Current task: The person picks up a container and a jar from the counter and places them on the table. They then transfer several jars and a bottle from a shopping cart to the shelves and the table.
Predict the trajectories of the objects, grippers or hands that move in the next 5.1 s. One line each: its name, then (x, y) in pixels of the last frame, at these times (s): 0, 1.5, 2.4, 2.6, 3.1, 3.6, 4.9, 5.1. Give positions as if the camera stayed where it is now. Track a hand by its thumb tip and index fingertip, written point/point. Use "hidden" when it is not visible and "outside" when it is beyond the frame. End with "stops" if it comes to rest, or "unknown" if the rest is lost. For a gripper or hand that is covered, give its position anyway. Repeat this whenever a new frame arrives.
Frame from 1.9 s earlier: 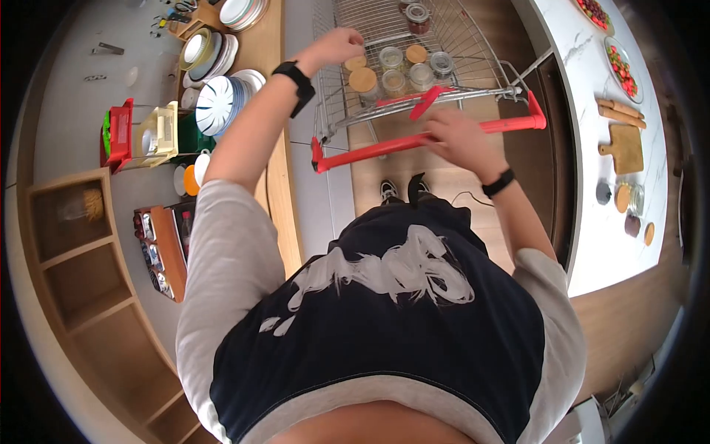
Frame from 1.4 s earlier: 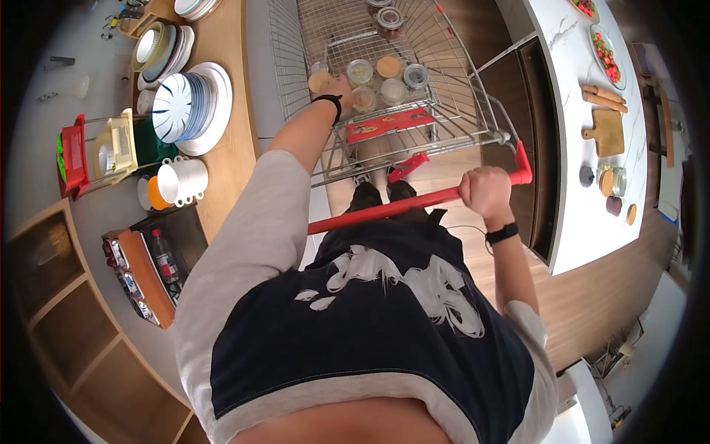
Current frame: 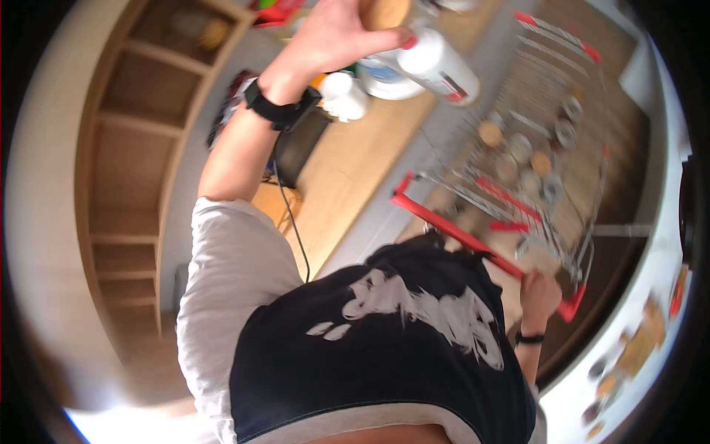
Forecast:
wire shopping cart with red handle: (521, 161) (518, 145) (514, 145) (510, 143) (510, 146) (514, 150) (485, 137) (485, 137)
clear jar containing a white, red-labelled bottle: (427, 55) (161, 84) (167, 79) (161, 84) (170, 87) (170, 86) (178, 76) (178, 76)
left hand: (422, 32)/outside (138, 58)/(136, 65) (142, 61)/(141, 58) (139, 69)/(139, 60) (148, 69)/(141, 68) (147, 63)/(141, 62) (215, 114)/(212, 103) (246, 163)/(241, 151)
right hand: (535, 269)/(535, 284) (524, 263)/(527, 279) (517, 261)/(526, 275) (516, 261)/(524, 278) (516, 262)/(521, 277) (517, 263)/(522, 279) (499, 66)/(506, 68) (476, 116)/(482, 102)

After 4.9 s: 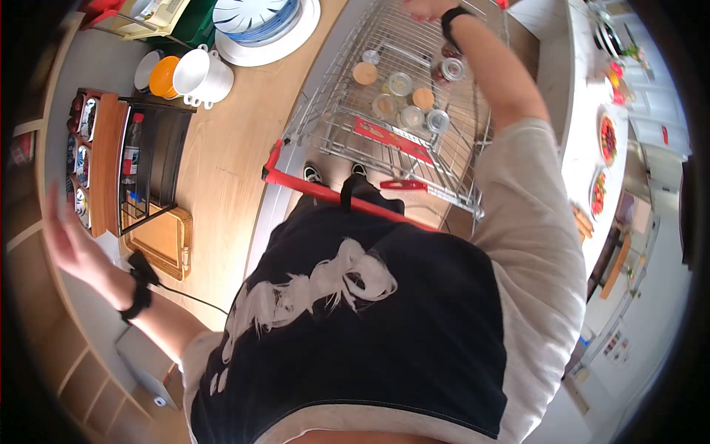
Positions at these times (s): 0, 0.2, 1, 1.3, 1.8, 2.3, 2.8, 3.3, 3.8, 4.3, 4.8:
tall wooden-lidded jar of red dates: (365, 75) (365, 73) (396, 56) (304, 152) (65, 357) hidden hidden hidden hidden hidden hidden
left hand: (62, 203)/(52, 186) (124, 234)/(111, 219) (167, 224)/(160, 205) (192, 221)/(159, 178) (125, 269)/(31, 231) unknown
right hand: (401, 11)/(408, 12) (362, 60)/(365, 44) (415, 52)/(411, 13) (410, 60)/outside unknown

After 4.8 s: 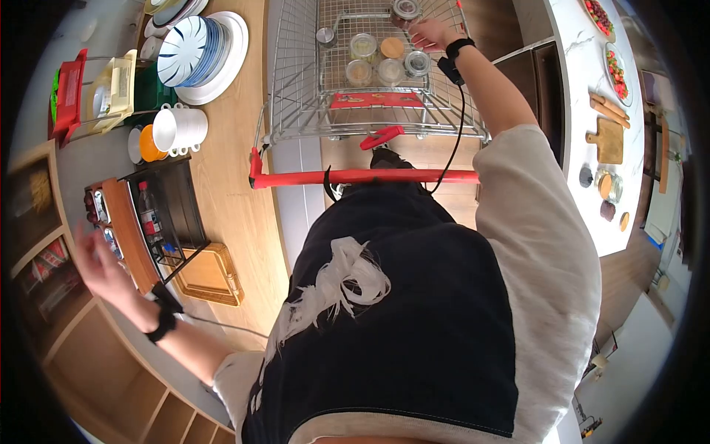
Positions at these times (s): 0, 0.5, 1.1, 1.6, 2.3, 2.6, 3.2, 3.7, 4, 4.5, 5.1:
clip-top glass jar of white grains: (389, 72) (389, 72) (388, 69) (385, 60) (190, 168) (145, 266) (96, 359) (85, 324) (86, 318) (86, 325) (86, 325)
left hand: (97, 235)/(82, 223) (223, 112)/(225, 93) (214, 204)/(213, 192) (201, 200)/(200, 188) (249, 183)/(142, 138) (197, 266)/(120, 254) (90, 362)/(94, 383) (75, 326)/(80, 350) (75, 319)/(77, 333) (92, 344)/(95, 348) (196, 257)/(183, 241)
right hand: (407, 29)/(410, 32) (403, 57)/(410, 52) (384, 66)/(396, 58) (382, 68)/(397, 46) (217, 190)/(115, 107) (184, 299)/(91, 262) (262, 123)/(232, 96) (301, 119)/(289, 98) (349, 66)/(343, 48) outside (405, 66)/(414, 49)

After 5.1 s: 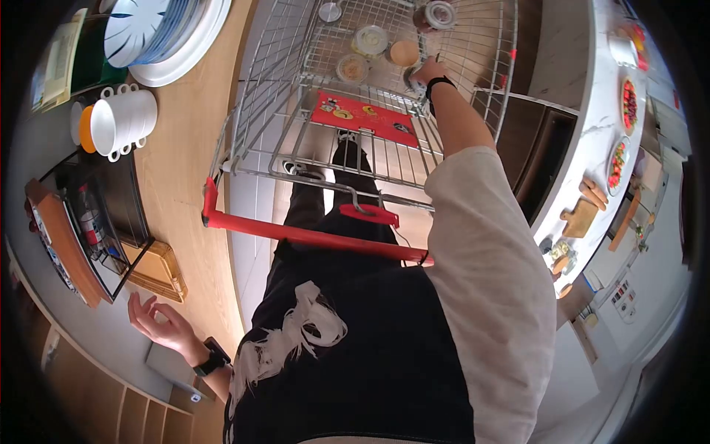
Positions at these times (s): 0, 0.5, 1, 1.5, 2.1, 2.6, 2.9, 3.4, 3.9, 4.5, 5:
clip-top glass jar with dark contents: (418, 78) (417, 75) (416, 96) (196, 414) (127, 408) hidden hidden hidden (67, 364) stops
left hand: (150, 306)/(135, 293) (154, 309)/(144, 296) (143, 302)/(125, 295) (236, 382)/(136, 393) (139, 417)/(115, 407) unknown
right hand: (410, 79)/(427, 61) (409, 81)/(421, 63) (422, 117)/(438, 36) (214, 430)/outside (170, 428)/(127, 439) (208, 322)/(159, 294) (307, 265)/(280, 223) (465, 173)/(456, 134) (450, 31)/(449, 21) (403, 54)/(412, 41) (396, 55)/(411, 39)

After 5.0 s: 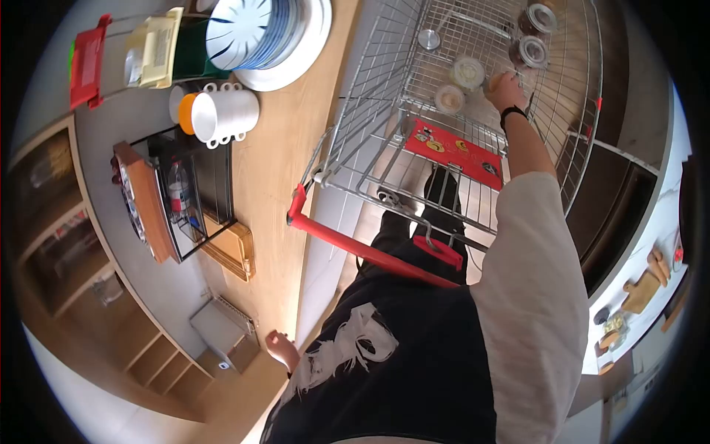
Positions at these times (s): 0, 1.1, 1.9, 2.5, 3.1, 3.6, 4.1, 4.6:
short wooden-lidded jar of dried slices: (499, 87) (204, 370) (200, 355) (180, 370) (128, 330) (124, 309) stops
left hand: (277, 331)/(275, 330) (240, 364)/(177, 342) (190, 352)/(172, 327) (175, 374)/(160, 354) (118, 325)/(121, 332) (114, 303)/(117, 306) (128, 288)/(118, 285) (194, 309)/(180, 308)
right hand: (491, 91)/(506, 76) (220, 373)/(172, 364) (207, 354)/(171, 339) (209, 342)/(176, 334) (242, 326)/(224, 312) (430, 265)/(427, 231) (561, 157)/(558, 145) (469, 89)/(475, 91)

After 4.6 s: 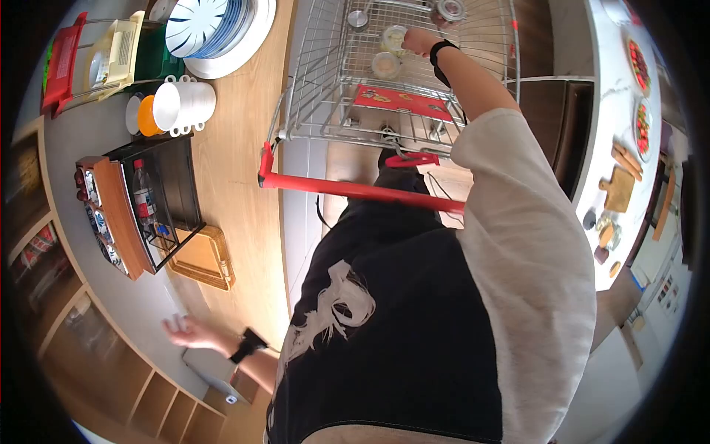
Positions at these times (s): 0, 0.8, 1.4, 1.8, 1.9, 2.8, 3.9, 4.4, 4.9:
clip-top glass jar with yellow-orange pieces: (386, 65) (386, 65) (356, 58) (248, 339) (243, 351) (135, 387) (125, 370) (123, 363) (123, 363)
left hand: (179, 319)/(164, 321) (278, 339)/(268, 335) (205, 242)/(184, 228) (294, 318)/(158, 316) (288, 323)/(181, 299) (124, 381)/(134, 397) (131, 356)/(135, 359) (131, 359)/(135, 361) (182, 292)/(172, 287)
right hand: (401, 45)/(406, 47) (388, 74)/(385, 52) (388, 74)/(371, 6) (292, 323)/(201, 298) (272, 352)/(189, 336) (233, 276)/(195, 255) (246, 241)/(218, 215) (407, 50)/(407, 27) (448, 4)/(452, 10)

